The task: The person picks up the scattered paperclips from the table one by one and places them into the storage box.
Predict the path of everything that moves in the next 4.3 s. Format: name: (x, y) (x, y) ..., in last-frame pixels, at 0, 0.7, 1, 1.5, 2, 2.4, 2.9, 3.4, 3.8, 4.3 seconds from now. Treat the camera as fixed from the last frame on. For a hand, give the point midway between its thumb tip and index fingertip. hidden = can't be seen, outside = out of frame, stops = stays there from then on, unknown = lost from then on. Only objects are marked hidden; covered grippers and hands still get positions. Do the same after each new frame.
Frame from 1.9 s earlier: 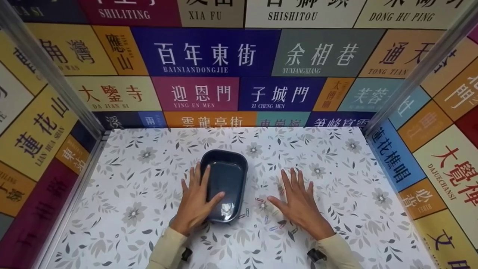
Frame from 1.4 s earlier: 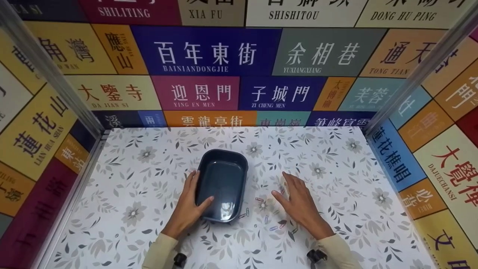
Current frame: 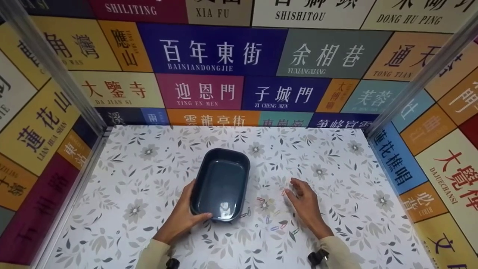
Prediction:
right hand: (293, 181) (289, 183) (289, 183) (286, 182) (283, 181) stops

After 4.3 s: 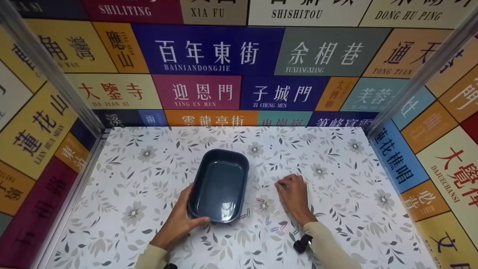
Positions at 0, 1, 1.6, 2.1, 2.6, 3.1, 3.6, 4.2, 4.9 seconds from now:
white paperclip: hidden (278, 185) (272, 184) (264, 185) (250, 183) (239, 178) (230, 174) (221, 176) (216, 175)
right hand: (281, 180) (282, 181) (278, 176) (269, 176) (255, 177) (245, 176) (237, 173) (229, 173) (224, 172)

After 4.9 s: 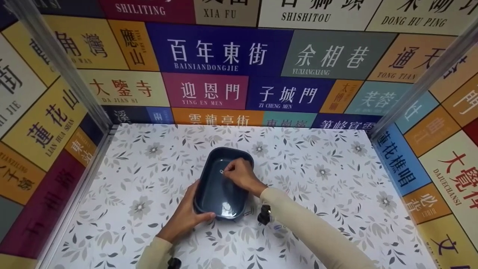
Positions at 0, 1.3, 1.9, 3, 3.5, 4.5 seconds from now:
right hand: (230, 170) (226, 171) (226, 170) (220, 167) (222, 169) (238, 175)

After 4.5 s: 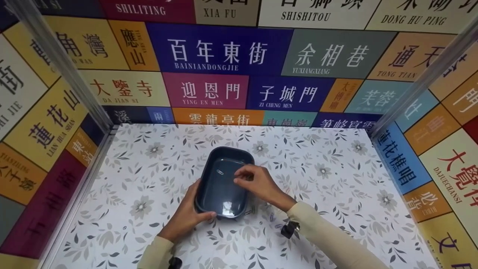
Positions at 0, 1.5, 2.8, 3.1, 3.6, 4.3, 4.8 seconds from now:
right hand: (239, 174) (263, 185) (270, 189) (270, 192) stops

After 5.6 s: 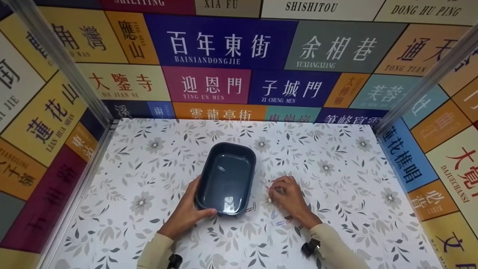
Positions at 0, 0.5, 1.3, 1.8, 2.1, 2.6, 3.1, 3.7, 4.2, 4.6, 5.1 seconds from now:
red paperclip: (268, 188) (266, 183) (260, 179) (256, 177) (254, 175) (246, 171) (239, 165) (230, 164) (226, 164) (223, 166) (219, 168)
right hand: (274, 187) (273, 182) (266, 178) (263, 176) (260, 174) (253, 168) (247, 163) (237, 161) (234, 160) (230, 161) (227, 165)

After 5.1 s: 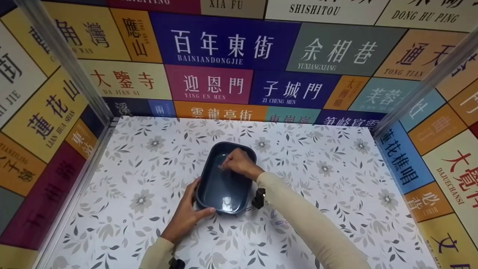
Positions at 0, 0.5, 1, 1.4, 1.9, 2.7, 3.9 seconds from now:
right hand: (227, 164) (226, 164) (225, 165) (225, 165) (226, 164) (228, 157) (243, 159)

